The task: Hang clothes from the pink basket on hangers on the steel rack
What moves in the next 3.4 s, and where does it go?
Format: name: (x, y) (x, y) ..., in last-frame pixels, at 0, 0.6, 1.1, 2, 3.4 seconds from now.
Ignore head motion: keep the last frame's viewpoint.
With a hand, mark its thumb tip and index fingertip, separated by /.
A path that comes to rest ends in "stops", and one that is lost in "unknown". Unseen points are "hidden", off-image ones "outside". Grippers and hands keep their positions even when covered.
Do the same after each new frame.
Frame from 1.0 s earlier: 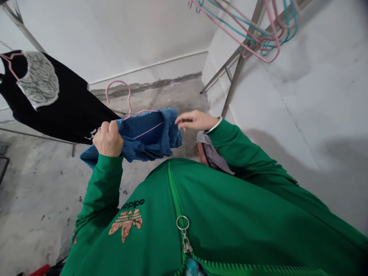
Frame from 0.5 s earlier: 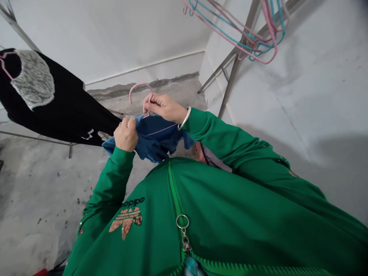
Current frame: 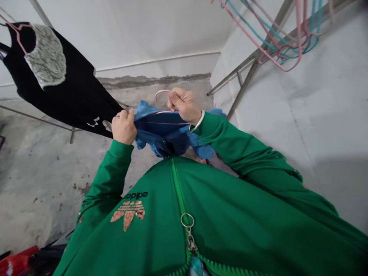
blue ruffled dress: (166, 134) (173, 133) (175, 131) (161, 126) (173, 126)
pink hanger: (173, 112) (185, 107) (190, 106) (160, 90) (156, 75)
left hand: (133, 120)/(135, 111) (142, 120)/(138, 109) (150, 115)/(149, 106) (135, 98)/(137, 102) (123, 124)/(124, 116)
right hand: (169, 92)/(171, 106) (191, 75)/(187, 94) (203, 66)/(198, 89) (206, 105)/(201, 105) (196, 97)/(195, 101)

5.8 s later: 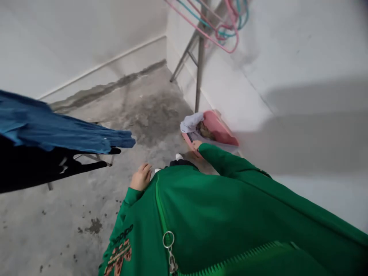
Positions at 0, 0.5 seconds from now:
light grey shirt: (193, 125) (199, 116)
left hand: (150, 170)/(152, 166) (173, 166)/(174, 164)

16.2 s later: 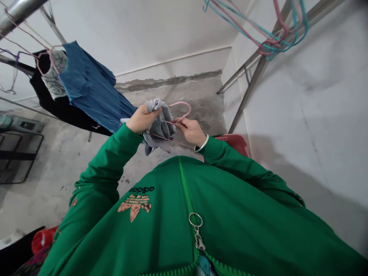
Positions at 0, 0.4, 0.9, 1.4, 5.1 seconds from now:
light grey shirt: (158, 125) (166, 130) (148, 121) (129, 129) (156, 135)
pink hanger: (174, 126) (182, 106) (169, 75) (133, 77) (145, 116)
left hand: (163, 110)/(158, 113) (148, 113)/(151, 114) (128, 101)/(126, 103) (101, 109)/(102, 106) (116, 134)/(110, 125)
right hand: (176, 123)/(172, 125) (182, 103)/(180, 104) (173, 151)/(177, 150) (156, 141)/(158, 144) unknown

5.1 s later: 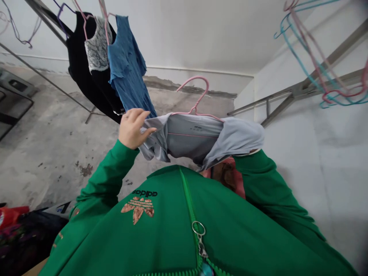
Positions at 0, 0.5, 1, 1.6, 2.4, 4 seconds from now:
light grey shirt: (198, 140) (209, 133) (183, 140) (182, 143) (171, 140) (178, 167)
pink hanger: (193, 117) (180, 126) (156, 122) (158, 127) (170, 122) (190, 184)
left hand: (154, 126)/(147, 114) (159, 128)/(160, 129) (142, 127)/(143, 126) (141, 130)/(142, 131) (143, 128)/(146, 128) (163, 164)/(170, 164)

